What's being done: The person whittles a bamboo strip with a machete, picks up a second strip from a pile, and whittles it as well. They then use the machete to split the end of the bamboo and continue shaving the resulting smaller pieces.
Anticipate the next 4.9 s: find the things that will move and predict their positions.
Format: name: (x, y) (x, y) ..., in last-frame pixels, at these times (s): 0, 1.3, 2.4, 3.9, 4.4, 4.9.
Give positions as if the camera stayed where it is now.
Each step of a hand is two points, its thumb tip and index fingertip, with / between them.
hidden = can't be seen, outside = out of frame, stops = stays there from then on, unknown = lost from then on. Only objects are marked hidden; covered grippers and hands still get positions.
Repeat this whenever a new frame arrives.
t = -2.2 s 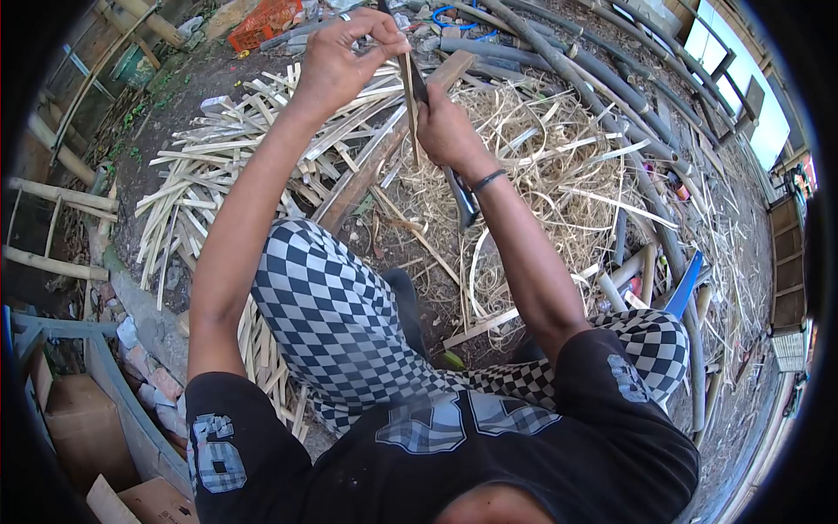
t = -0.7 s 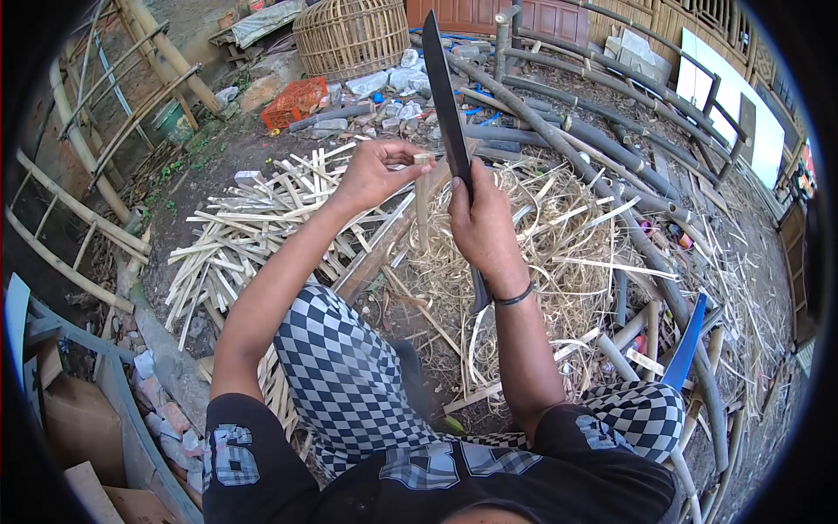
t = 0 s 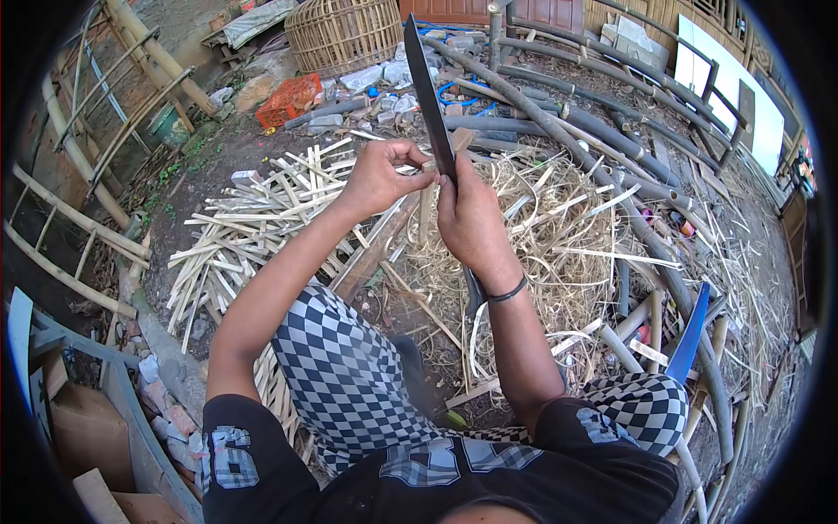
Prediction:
long dark machete: (444, 157) (442, 160) (415, 245) (426, 169) (406, 146) (409, 136)
pale bamboo strip: (426, 203) (426, 208) (410, 249) (416, 194) (409, 194) (403, 187)
left hand: (434, 174)/(422, 164) (428, 184)/(425, 178) (413, 242)/(424, 225) (425, 185)/(409, 192) (410, 166)/(402, 166) (411, 153)/(406, 149)
right hand: (445, 175)/(450, 162) (443, 178)/(449, 157) (432, 271)/(432, 222) (433, 203)/(434, 168) (409, 168)/(412, 149) (410, 157)/(418, 144)

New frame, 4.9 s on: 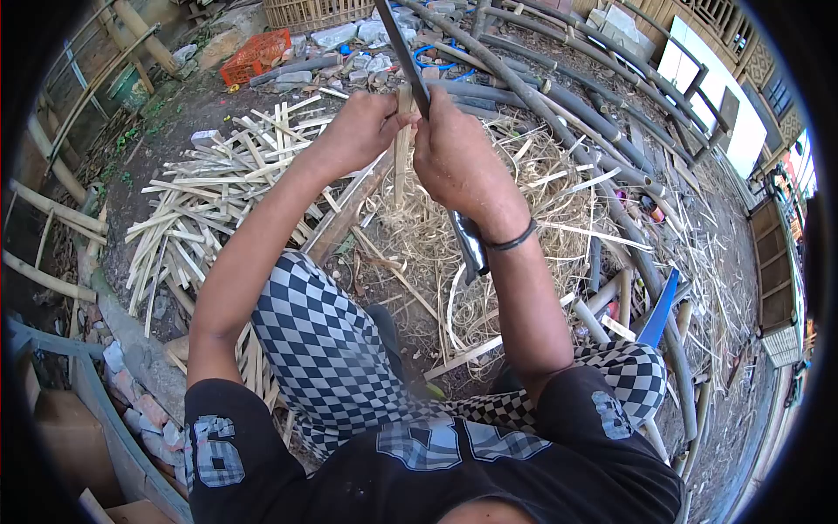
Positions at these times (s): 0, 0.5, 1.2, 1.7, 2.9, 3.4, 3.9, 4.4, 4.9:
long dark machete: (420, 97) (407, 94) (398, 135) (394, 124) (394, 181) (397, 176) (402, 209) (408, 216) (403, 236)
pale bamboo strip: (401, 151) (397, 147) (391, 153) (382, 148) (371, 147) (379, 153) (381, 153) (382, 158) (372, 157)
thin bamboo sliver: hidden hidden hidden hidden (381, 125) (391, 133) (393, 140) (399, 150) (389, 147)
left hand: (415, 115)/(406, 110) (401, 115)/(395, 107) (384, 86)/(380, 77) (410, 70)/(389, 63) (392, 64)/(393, 69) (399, 65)/(396, 77) (401, 73)/(400, 88) (405, 71)/(399, 80) (388, 67)/(389, 76)
right hand: (421, 119)/(427, 106) (414, 116)/(426, 104) (406, 143)/(409, 136) (394, 139)/(409, 148) (397, 190)/(405, 197) (415, 196)/(417, 193) (408, 224)/(412, 225) (422, 235)/(427, 230) (415, 252)/(418, 253)

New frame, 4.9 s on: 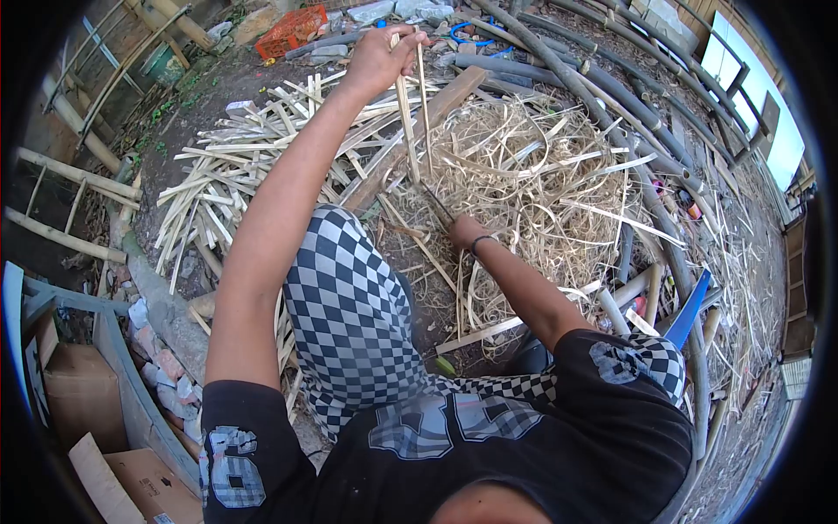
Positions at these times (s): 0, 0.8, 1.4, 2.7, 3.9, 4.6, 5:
long dark machete: (439, 207) (511, 147) (536, 129) (519, 135) stops
pale bamboo strip: (407, 121) (399, 126) (395, 126) (395, 125) (391, 121) stops
thin bamboo sliver: (426, 111) (421, 105) (416, 103) (415, 109) (416, 110) (413, 109) (409, 108)
left hand: (424, 32)/(425, 42) (430, 42)/(411, 48) (419, 42)/(403, 48) (412, 38)/(400, 41) (404, 36)/(405, 39) (397, 35)/(398, 39) (394, 34)/(392, 42)
right hand: (449, 224)/(453, 226) (529, 157)/(539, 166) (553, 143)/(567, 154) (539, 147)/(547, 154) stops

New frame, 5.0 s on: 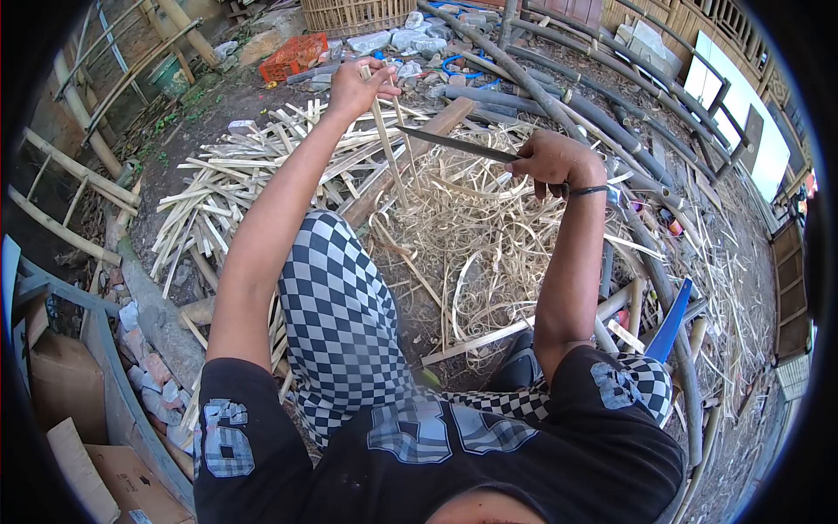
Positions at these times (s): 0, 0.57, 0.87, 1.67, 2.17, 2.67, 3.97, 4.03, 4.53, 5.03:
long dark machete: (496, 155) (499, 154) (499, 154) (498, 155) (498, 154) (510, 135) (468, 94) (468, 95) (448, 104) (446, 103)
pale bamboo strip: (384, 138) (392, 137) (389, 141) (387, 138) (388, 139) (394, 134) (420, 143) (422, 146) (426, 151) (429, 149)
thin bamboo sliver: (403, 130) (411, 123) (408, 128) (409, 128) (410, 127) (466, 126) hidden hidden hidden hidden
left hand: (393, 63)/(391, 70) (400, 75)/(404, 61) (397, 72)/(396, 70) (397, 71)/(398, 69) (400, 74)/(396, 71) (408, 74)/(413, 68) (427, 115)/(432, 108) (428, 116)/(434, 110) (432, 125)/(428, 124) (435, 125)/(431, 120)
right hand: (512, 163)/(521, 169) (516, 161)/(522, 168) (515, 162)/(522, 168) (513, 163)/(522, 169) (514, 162)/(523, 168) (527, 148)/(536, 158) (469, 108)/(463, 107) (469, 108)/(463, 105) (450, 114)/(451, 99) (451, 114)/(454, 92)

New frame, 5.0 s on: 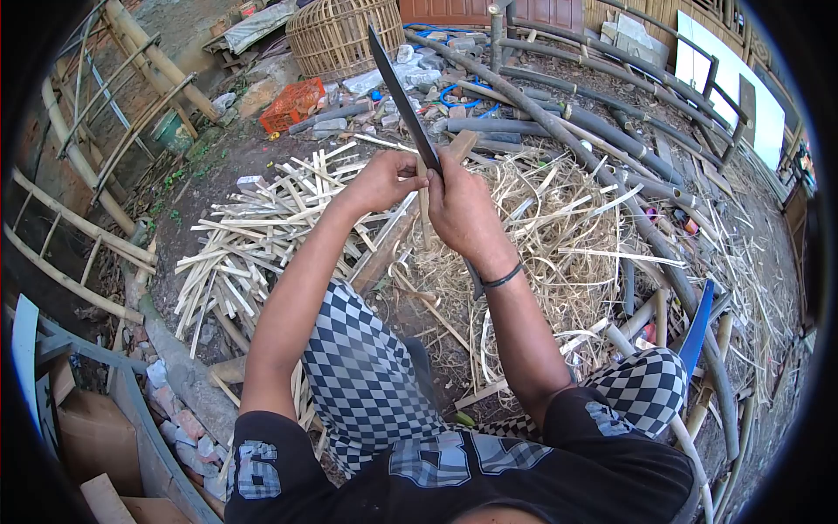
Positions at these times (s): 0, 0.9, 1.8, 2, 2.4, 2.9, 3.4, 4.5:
long dark machete: (431, 160) (433, 159) (441, 149) (445, 149) (451, 145) (459, 141) (452, 147) (402, 178)
pale bamboo strip: (424, 204) (425, 204) (432, 200) (431, 199) (432, 199) (435, 194) (435, 200) (392, 197)
left hand: (426, 179)/(423, 174) (427, 179)/(424, 176) (437, 175)/(437, 171) (439, 172)/(440, 168) (444, 172)/(445, 167) (444, 168)/(446, 163) (446, 171)/(445, 170) (401, 130)/(395, 118)
right hand: (436, 172)/(437, 146) (437, 172)/(438, 147) (447, 175)/(450, 149) (452, 165)/(453, 148) (456, 160)/(457, 147) (453, 163)/(469, 149) (443, 175)/(459, 156) (403, 191)/(412, 204)

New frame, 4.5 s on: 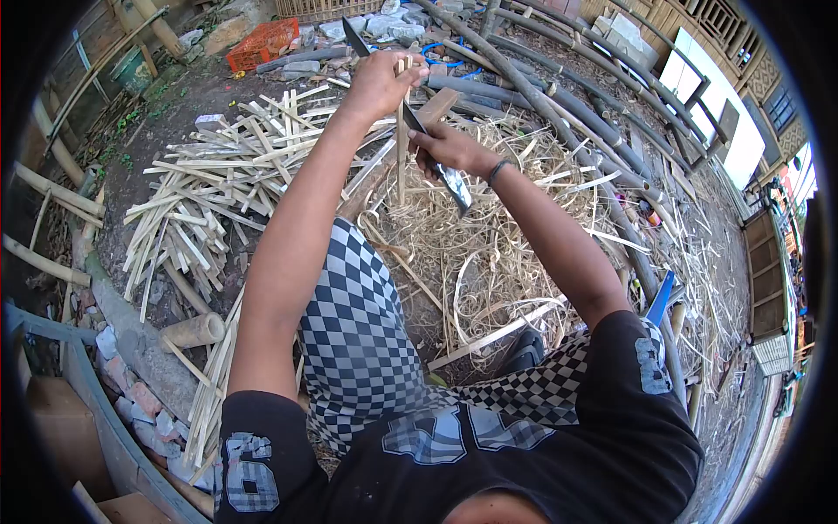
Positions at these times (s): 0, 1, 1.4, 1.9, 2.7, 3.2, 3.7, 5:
long dark machete: (410, 121) (416, 127) (406, 186) (420, 183) (465, 236) (549, 124) (508, 116) (498, 128)
pale bamboo strip: (401, 138) (401, 139) (393, 131) (397, 132) (377, 135) (391, 132) (450, 161) (449, 164)
left hand: (427, 69)/(418, 57) (430, 64)/(433, 61) (414, 64)/(420, 63) (419, 67)/(427, 67) (398, 72)/(388, 73) (413, 92)/(408, 87) (460, 145)/(453, 135) (464, 153)/(455, 142)
right hand: (410, 134)/(415, 148) (420, 138)/(433, 150) (409, 201)/(420, 215) (436, 190)/(445, 193) (481, 253)/(487, 255) (551, 142)/(539, 146) (508, 129)/(500, 131) (501, 138)/(496, 130)

